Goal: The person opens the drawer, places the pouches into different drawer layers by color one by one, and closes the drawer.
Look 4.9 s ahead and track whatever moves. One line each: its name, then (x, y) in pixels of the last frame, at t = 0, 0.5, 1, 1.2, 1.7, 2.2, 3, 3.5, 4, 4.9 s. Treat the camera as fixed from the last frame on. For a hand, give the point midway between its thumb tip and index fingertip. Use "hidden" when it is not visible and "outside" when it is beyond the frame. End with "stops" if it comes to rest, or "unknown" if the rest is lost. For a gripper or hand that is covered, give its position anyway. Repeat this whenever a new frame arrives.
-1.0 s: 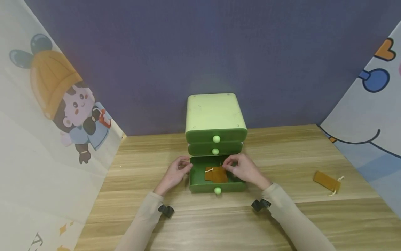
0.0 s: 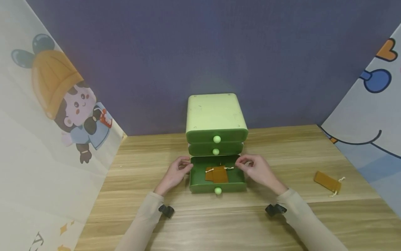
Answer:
right hand: (239, 167) (249, 166) (261, 166) (266, 166) (278, 166) (292, 166) (317, 171) (331, 176) (331, 180) (331, 181)

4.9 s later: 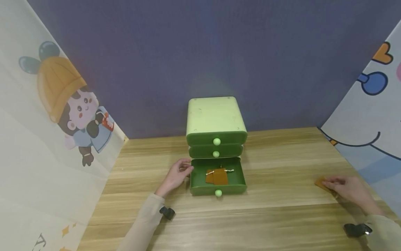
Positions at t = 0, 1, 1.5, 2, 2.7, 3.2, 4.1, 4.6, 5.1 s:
brown drawstring pouch: (323, 184) (311, 182) (302, 180) (290, 177) (272, 177) (262, 175) (244, 166) (233, 166) (226, 168)
right hand: (332, 183) (315, 178) (305, 178) (291, 176) (272, 175) (263, 174) (246, 165) (235, 165) (231, 169)

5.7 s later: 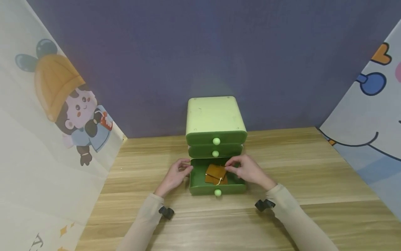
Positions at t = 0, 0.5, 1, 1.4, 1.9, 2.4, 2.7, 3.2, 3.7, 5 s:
right hand: (228, 170) (229, 170) (231, 171) (230, 174) (228, 184) (224, 192) (221, 197) (218, 198) (219, 196) (218, 188)

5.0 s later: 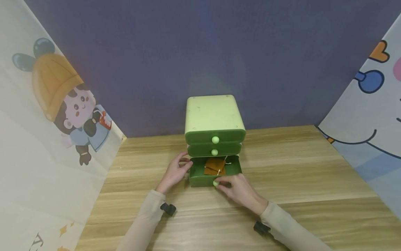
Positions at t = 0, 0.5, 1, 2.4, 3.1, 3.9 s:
green drawer with round knob: (215, 174) (215, 173) (215, 172) (215, 168) (215, 165) (214, 162)
right hand: (217, 187) (216, 184) (217, 182) (217, 175) (216, 169) (215, 165)

